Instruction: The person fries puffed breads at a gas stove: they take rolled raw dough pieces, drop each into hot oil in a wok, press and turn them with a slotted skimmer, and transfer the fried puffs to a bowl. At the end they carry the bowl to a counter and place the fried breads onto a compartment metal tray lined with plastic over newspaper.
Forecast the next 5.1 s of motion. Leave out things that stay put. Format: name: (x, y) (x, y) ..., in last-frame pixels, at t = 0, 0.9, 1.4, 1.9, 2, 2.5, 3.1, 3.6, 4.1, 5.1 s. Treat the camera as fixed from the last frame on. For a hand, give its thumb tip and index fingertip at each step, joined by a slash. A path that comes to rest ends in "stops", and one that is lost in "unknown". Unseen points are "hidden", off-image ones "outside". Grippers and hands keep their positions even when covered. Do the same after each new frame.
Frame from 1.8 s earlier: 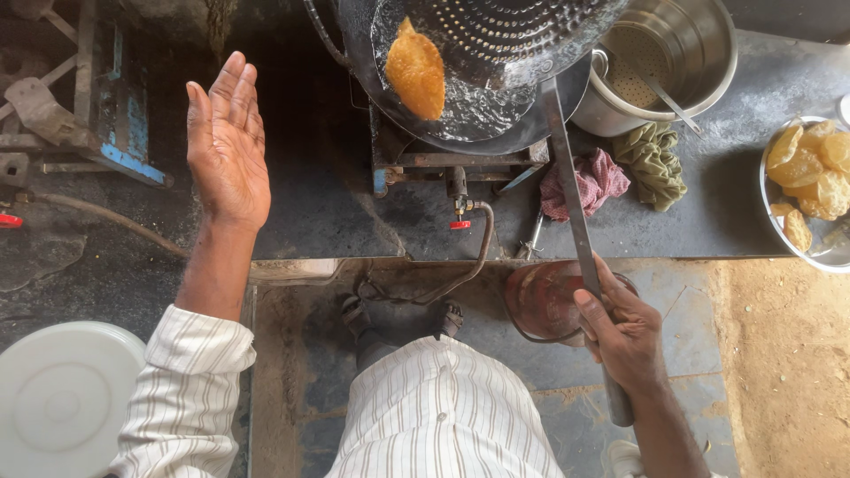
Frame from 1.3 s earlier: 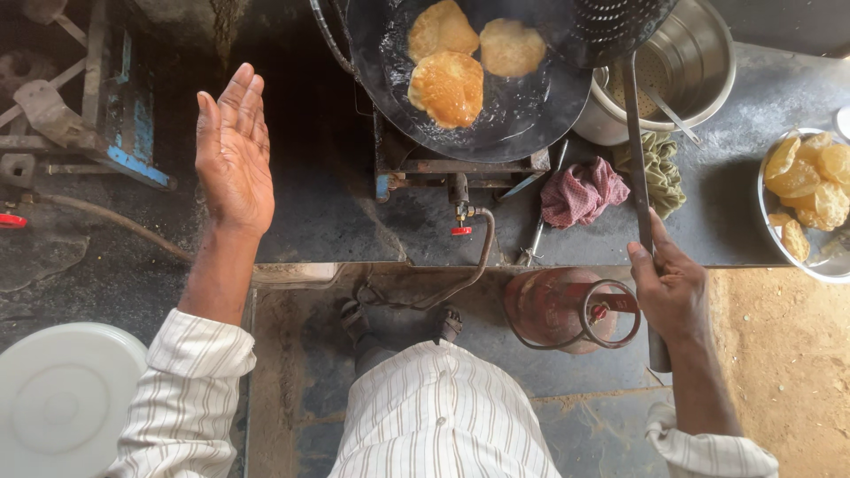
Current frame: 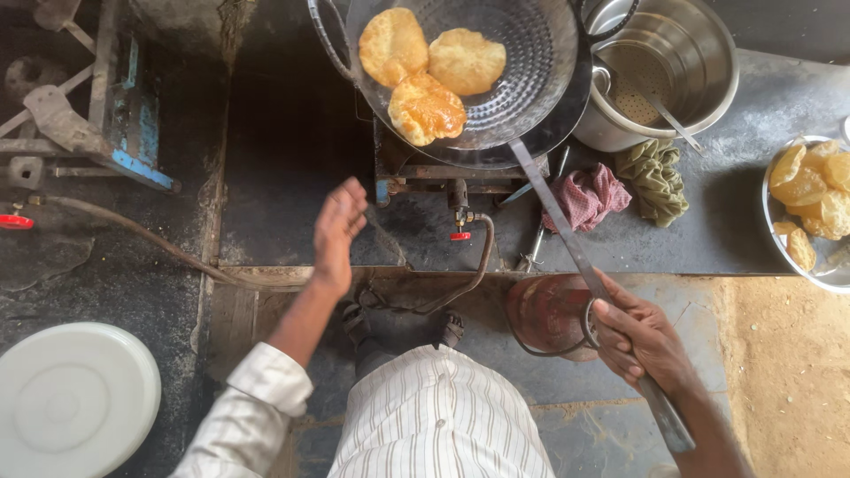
long-handled slotted metal skimmer: (509, 130) (622, 28) (534, 38) (525, 78) (544, 63) (541, 75) (519, 114) (525, 143) (592, 46) (581, 135)
dark golden puffed bread: (426, 109) (468, 52) (496, 14) (484, 61) (487, 59) (503, 53) (483, 84) (509, 108) (518, 95) (537, 69)
golden puffed bread: (393, 46) hidden hidden hidden hidden hidden (430, 27) (449, 69) (457, 58) (474, 34)
pale golden puffed bread: (466, 61) hidden hidden hidden hidden hidden (520, 57) (544, 68) hidden hidden
left hand: (344, 194)/(358, 183) (457, 196)/(477, 201) (451, 195)/(469, 189) (468, 199)/(474, 186) (470, 202)/(472, 188) (467, 195)/(460, 193) (444, 256)/(429, 235) (361, 338)/(363, 320) (362, 350)/(365, 334) (373, 351)/(378, 336)
right hand: (602, 308)/(583, 272) (682, 209)/(650, 166) (646, 208)/(606, 179) (664, 234)/(619, 208) (684, 234)/(639, 207) (672, 235)/(634, 217) (610, 269)/(575, 234) (611, 293)/(578, 260) (643, 241)/(618, 194) (626, 318)/(594, 269)

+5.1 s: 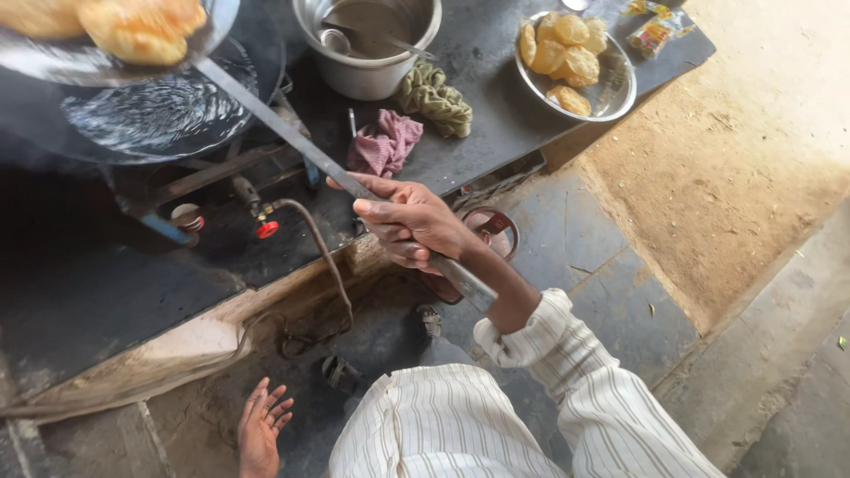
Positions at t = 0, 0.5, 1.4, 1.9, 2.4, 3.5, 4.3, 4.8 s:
long-handled slotted metal skimmer: (199, 61) (630, 14) (732, 57) (473, 35) hidden hidden (339, 45) (339, 45)
round rolled dough bread: hidden hidden hidden hidden outside outside (16, 443) (141, 160)
left hand: (261, 385)/(267, 369) (311, 354)/(314, 341) (355, 337)/(353, 329) (363, 318)/(356, 308) outside outside (39, 367)/(69, 345) (70, 166)/(77, 148)
right hand: (367, 205)/(337, 181) (608, 153)/(591, 131) (669, 155)/(670, 145) (512, 144)/(499, 130) (420, 176)/(422, 180) (323, 356)/(316, 351) (114, 385)/(8, 289) (137, 102)/(127, 101)

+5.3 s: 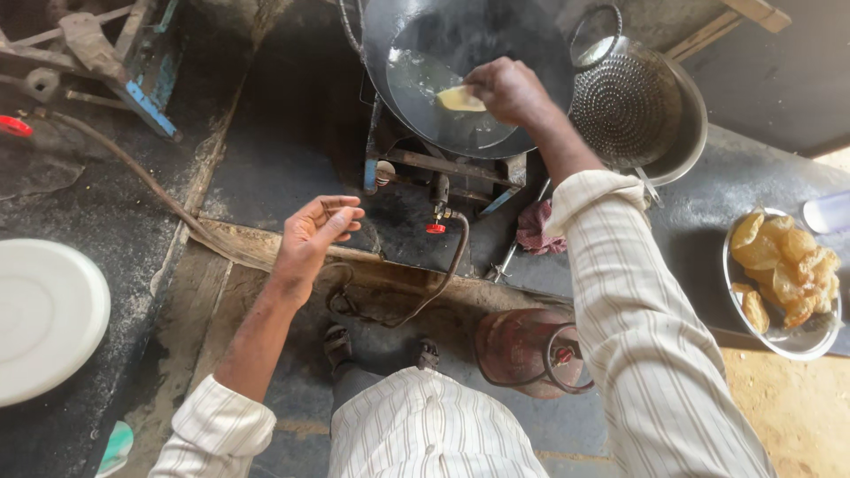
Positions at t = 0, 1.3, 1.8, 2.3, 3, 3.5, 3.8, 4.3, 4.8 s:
long-handled slotted metal skimmer: (624, 146) (629, 120) (543, 103) (522, 107) (548, 115) (547, 111) (537, 119) (538, 106) (544, 117)
round rolled dough bread: (461, 98) (473, 115) (469, 109) (472, 118) (465, 91) (465, 91) hidden hidden hidden
left hand: (346, 211)/(356, 200) (307, 21)/(308, 4) (300, 27)/(304, 10) (309, 29)/(310, 7) (305, 40)/(308, 17) (307, 39)/(307, 14) (307, 46)/(310, 24) (301, 67)/(306, 45) (298, 68)/(305, 47)
right hand: (465, 87)/(462, 78) (606, 322)/(617, 286) (565, 289)/(577, 258) (542, 292)/(553, 259) (575, 314)/(587, 276) (568, 309)/(581, 276) (559, 305)/(570, 271) (556, 289)/(568, 257) (556, 298)/(571, 264)

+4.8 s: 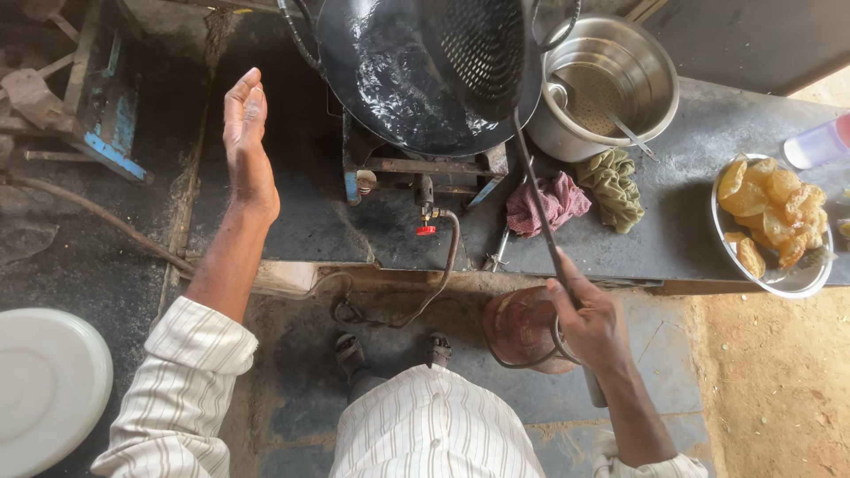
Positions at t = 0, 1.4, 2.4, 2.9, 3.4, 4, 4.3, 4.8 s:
long-handled slotted metal skimmer: (513, 106) (555, 106) (527, 69) (502, 97) (492, 93) (445, 107) (464, 105) (540, 71)
round rolled dough bread: hidden (417, 64) (379, 83) (373, 83) (380, 66) (345, 90) (368, 84) (424, 69)
left hand: (253, 94)/(257, 70) (285, 120)/(278, 91) (205, 141)/(216, 115) (199, 149)/(207, 121) (201, 145)/(212, 117) (195, 145)/(207, 116) (197, 147)/(208, 118) (205, 146)/(220, 118)
right hand: (552, 283)/(561, 247) (558, 257)/(567, 228) (548, 250)/(549, 215) (526, 275)/(534, 240) (518, 277)/(524, 241) (494, 293)/(498, 256) (506, 278)/(510, 243) (548, 251)/(564, 217)

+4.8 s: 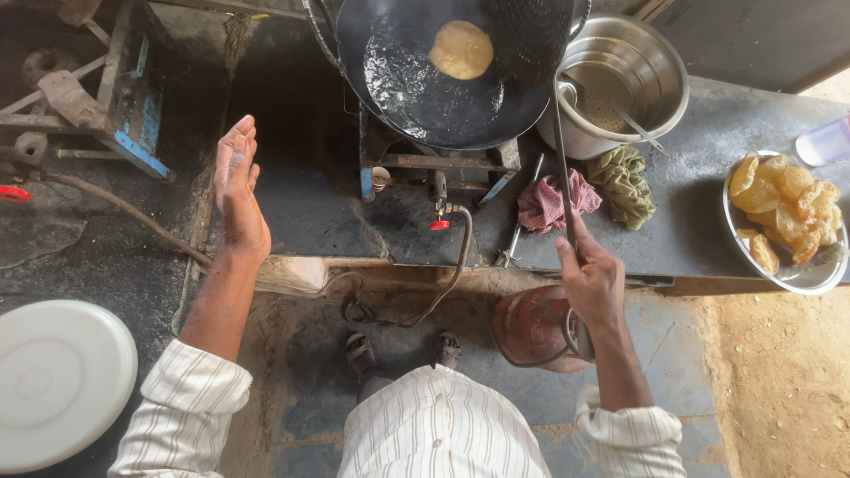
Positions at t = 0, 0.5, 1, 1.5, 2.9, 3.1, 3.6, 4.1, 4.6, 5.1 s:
long-handled slotted metal skimmer: (551, 69) (542, 98) (549, 95) (488, 84) (506, 71) (510, 72) (484, 115) (454, 129) (452, 126) (464, 130)
round rolled dough bread: (461, 50) (461, 50) (461, 50) (461, 50) (394, 81) (406, 81) (396, 82) (394, 78) (381, 92) (373, 88)
left hand: (238, 142)/(249, 117) (246, 137)/(257, 114) (237, 140)/(249, 118) (244, 138)/(258, 117) (235, 140)/(249, 119) (224, 143)/(239, 122) (226, 137)/(243, 116) (241, 135)/(257, 114) (255, 131)/(271, 110) (367, 106)/(364, 79)
right hand: (561, 243)/(575, 211) (546, 265)/(556, 234) (562, 287)/(569, 252) (520, 263)/(528, 230) (531, 254)/(536, 220) (531, 245)/(539, 213) (516, 286)/(520, 255) (493, 301)/(499, 270) (483, 300)/(489, 269) (493, 303)/(493, 268)

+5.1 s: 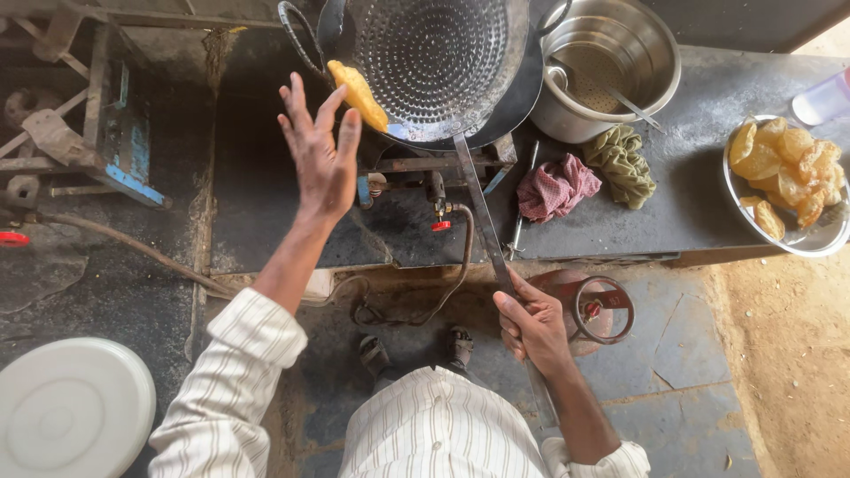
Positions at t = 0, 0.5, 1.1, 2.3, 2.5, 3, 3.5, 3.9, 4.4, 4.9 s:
long-handled slotted metal skimmer: (456, 129) (463, 129) (444, 122) outside outside (664, 131) (645, 135) (645, 135) (645, 135) hidden
round rolled dough bread: (359, 94) (412, 83) (380, 81) (803, 147) (777, 154) (777, 154) (777, 154) (777, 174) outside outside
wide steel bowl of fried breads: (788, 186) (788, 186) (788, 186) (788, 186) (788, 186) (788, 186) (788, 186) (783, 216) (849, 376) outside
left hand: (355, 116)/(348, 88) (312, 140)/(331, 103) (253, 205)/(277, 174) (510, 263)/(498, 237) (550, 268)/(532, 245) (652, 241)/(631, 210) (719, 280)/(688, 261) (793, 223)/(751, 195) (822, 253)/(795, 241) outside
right hand: (501, 300)/(498, 264) (500, 298)/(498, 263) (489, 295)/(491, 260) (784, 261)/(795, 246) (800, 258)/(813, 245) (657, 246)/(650, 227) (803, 257)/(792, 267) (760, 274)/(758, 271) (817, 471)/(811, 463) outside

